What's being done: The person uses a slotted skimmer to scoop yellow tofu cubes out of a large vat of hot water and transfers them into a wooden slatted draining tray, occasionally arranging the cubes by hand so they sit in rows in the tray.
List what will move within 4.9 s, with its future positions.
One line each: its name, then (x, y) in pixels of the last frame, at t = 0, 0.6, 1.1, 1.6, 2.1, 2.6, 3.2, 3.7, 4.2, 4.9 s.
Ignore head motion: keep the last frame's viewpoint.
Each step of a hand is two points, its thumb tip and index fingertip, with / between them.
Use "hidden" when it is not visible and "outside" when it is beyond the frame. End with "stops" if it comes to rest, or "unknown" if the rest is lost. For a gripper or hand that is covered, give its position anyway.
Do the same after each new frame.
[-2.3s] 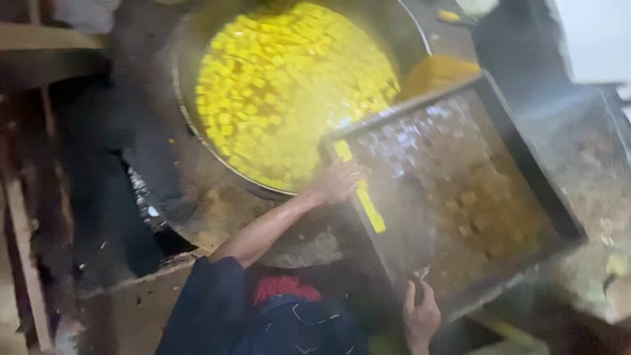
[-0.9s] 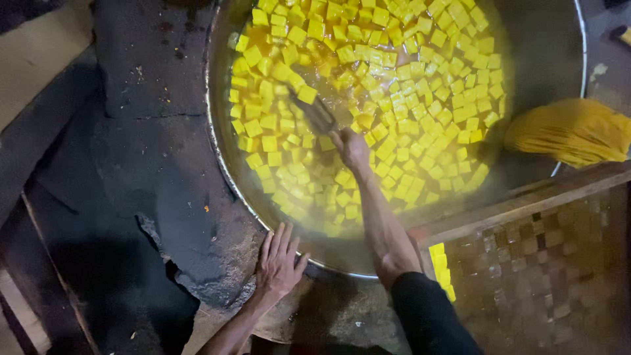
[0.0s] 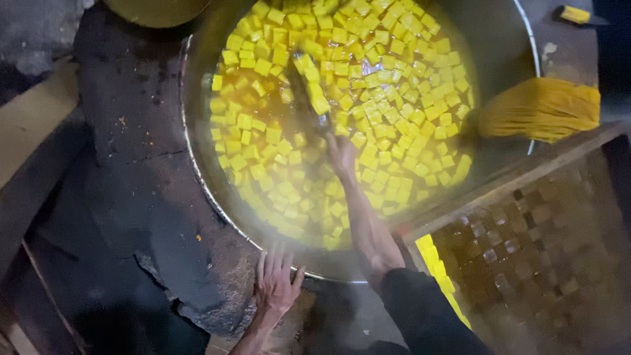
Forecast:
slotted metal skimmer: (310, 94) (469, 255) outside outside (511, 295) (332, 174) (300, 119) outside outside outside
scoop of yellow tofu cubes: (312, 81) (485, 258) outside (452, 333) outside stops
pair of yellow tofu cubes: hidden hidden hidden hidden hidden hidden (289, 92) (506, 317) outside outside
left hand: (303, 269)/(289, 251) (294, 259)/(287, 244) (402, 304)/(406, 296) outside/(473, 345) (391, 294)/(395, 274) (314, 261)/(293, 234) (311, 268)/(295, 248) (300, 267)/(297, 255) outside/(473, 350) outside
right hand: (321, 121)/(327, 137) (494, 336)/(495, 325) outside outside outside (340, 196)/(350, 201) (320, 165)/(317, 174) outside outside outside

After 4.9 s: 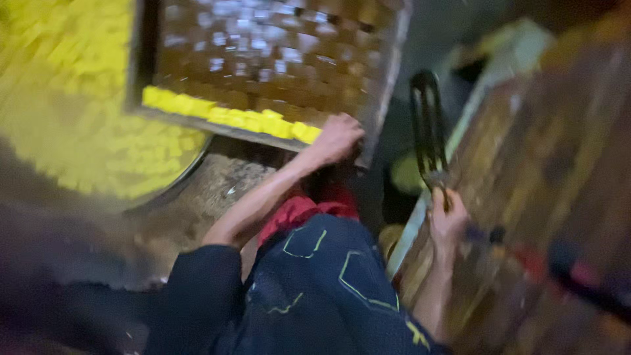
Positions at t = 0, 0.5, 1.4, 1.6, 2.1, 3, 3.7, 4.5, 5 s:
slotted metal skimmer: (430, 128) (324, 16) (80, 100) (67, 88) (55, 92) (109, 92) outside (226, 69) (293, 92)
pair of yellow tofu cubes: (329, 129) (314, 119) hidden hidden hidden (332, 123) stops
scoop of yellow tofu cubes: hidden hidden (69, 90) (54, 81) (39, 87) (112, 89) outside (210, 83) (213, 92)
left hand: (358, 143)/(361, 136) (301, 118)/(305, 97) (168, 187)/(142, 187) (171, 189)/(149, 188) (166, 193)/(150, 191) (172, 198)/(153, 192) (158, 198)/(143, 195) (134, 153)/(118, 146) (177, 81)/(178, 59)
right hand: (438, 194)/(439, 193) (350, 116)/(351, 113) (102, 108)/(119, 101) (84, 97)/(98, 88) (81, 101)/(101, 99) (123, 109)/(143, 113) (61, 63)/(76, 66) (272, 105)/(283, 98) (336, 132)/(346, 120)

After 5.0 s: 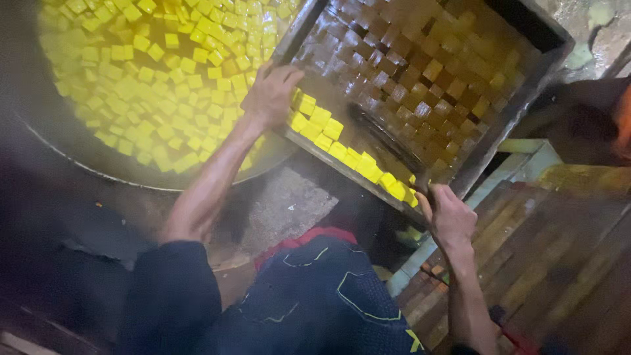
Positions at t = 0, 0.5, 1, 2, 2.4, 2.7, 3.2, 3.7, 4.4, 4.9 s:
slotted metal skimmer: (387, 143) (337, 66) (201, 82) (230, 44) (395, 136) (387, 152) (410, 148) (397, 156) (437, 160) (200, 98)
scoop of yellow tofu cubes: hidden hidden hidden (218, 29) (391, 125) (375, 141) (363, 144) stops
left hand: (288, 92)/(301, 74) (217, 136)/(200, 117) (204, 173)/(180, 160) (199, 173)/(184, 165) (281, 101)/(273, 78) (269, 82)/(266, 75) (280, 90)/(276, 84) (281, 94)/(279, 83) (249, 136)/(249, 131) (208, 169)/(178, 156)
right hand: (417, 194)/(429, 187) (353, 154)/(354, 146) (217, 95)/(233, 109) (298, 113)/(300, 108) (427, 189)/(437, 185) (418, 197)/(429, 190) (437, 201)/(450, 196) (430, 207)/(442, 199) (459, 212)/(471, 206) (214, 117)/(230, 131)

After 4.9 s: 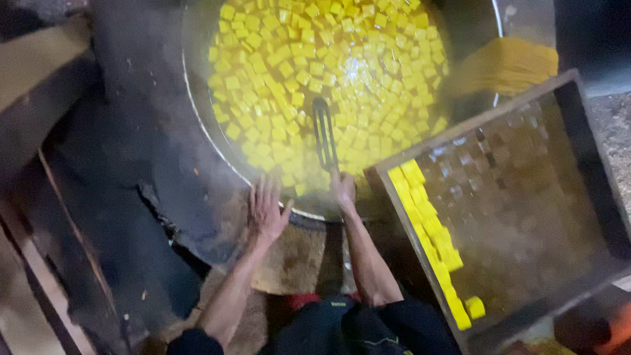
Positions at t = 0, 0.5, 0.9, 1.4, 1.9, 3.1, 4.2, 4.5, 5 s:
slotted metal skimmer: (325, 136) (307, 55) (364, 62) (483, 297) (530, 324) outside (377, 154) (326, 148) (273, 60)
scoop of yellow tofu cubes: hidden (307, 38) (363, 42) (486, 291) (478, 300) (443, 289) (468, 294) (468, 294) hidden
left hand: (295, 196)/(276, 171) (296, 205)/(277, 185) (288, 201)/(272, 179) (322, 213)/(316, 198) (461, 286)/(474, 274) (487, 248)/(485, 235) (302, 189)/(301, 178) (299, 203)/(287, 180) (302, 210)/(286, 189)
right hand: (328, 158)/(329, 175) (302, 76)/(303, 75) (365, 137)/(366, 139) outside outside outside (384, 216)/(374, 221) (333, 159)/(343, 165) (287, 90)/(289, 100)

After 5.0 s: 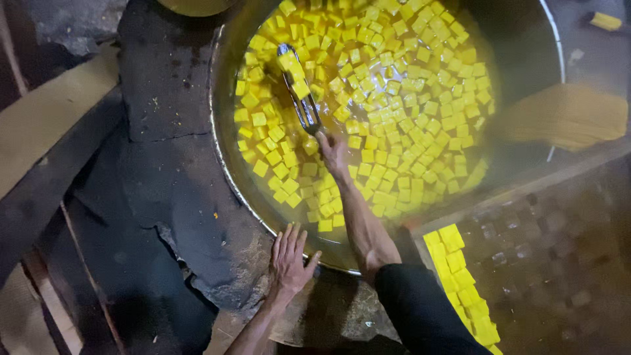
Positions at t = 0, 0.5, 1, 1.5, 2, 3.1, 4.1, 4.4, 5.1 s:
slotted metal skimmer: (300, 91) (479, 204) (483, 273) (585, 255) (343, 172) (343, 117) (411, 128) (497, 288) (496, 316)
scoop of yellow tofu cubes: (294, 74) (483, 187) (462, 236) (470, 239) (471, 247) stops
scoop of yellow tofu cubes: hidden hidden hidden hidden hidden (344, 103) (416, 107) (504, 273) (494, 305)
left hand: (319, 252)/(304, 227) (303, 246)/(297, 231) (392, 244)/(395, 233) (454, 248)/(473, 234) (306, 241)/(288, 211) (304, 250)/(289, 225) (294, 245)/(283, 223) (297, 249)/(289, 236) (450, 265)/(462, 258)
right hand: (312, 124)/(313, 132) (488, 293)/(485, 284) (484, 324)/(495, 327) (510, 333)/(499, 318) (349, 196)/(350, 217) (345, 155)/(347, 160) (423, 204)/(416, 201) outside/(520, 353) outside

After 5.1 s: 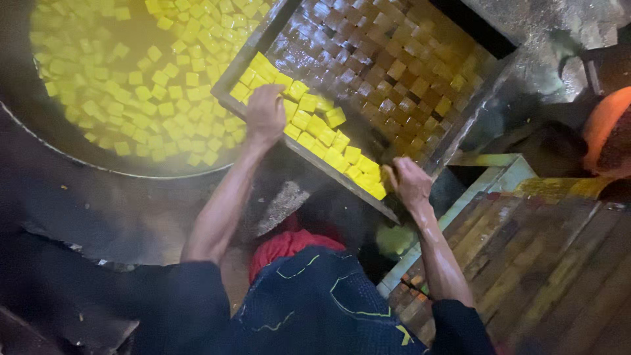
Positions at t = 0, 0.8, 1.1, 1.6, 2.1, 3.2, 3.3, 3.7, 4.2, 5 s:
slotted metal skimmer: (363, 128) (281, 49) (192, 99) (127, 25) (177, 44) (129, 54) (106, 43) (117, 10) (389, 143) (440, 164)
scoop of yellow tofu cubes: hidden hidden hidden (117, 10) (185, 52) (122, 51) (99, 36) outside (389, 139) (381, 154)
left hand: (281, 101)/(282, 87) (211, 112)/(196, 92) (178, 165)/(145, 151) (194, 178)/(167, 169) (195, 180)/(167, 169) (193, 178)/(166, 167) (193, 179)/(167, 168) (183, 183)/(159, 173) (183, 168)/(173, 158) (353, 170)/(377, 148)
right hand: (383, 167)/(393, 162) (311, 131)/(314, 124) (208, 118)/(226, 129) (133, 43)/(149, 52) (194, 77)/(204, 90) (146, 65)/(159, 65) (129, 60)/(143, 62) (196, 79)/(204, 78) (425, 188)/(435, 185) (469, 210)/(485, 212)

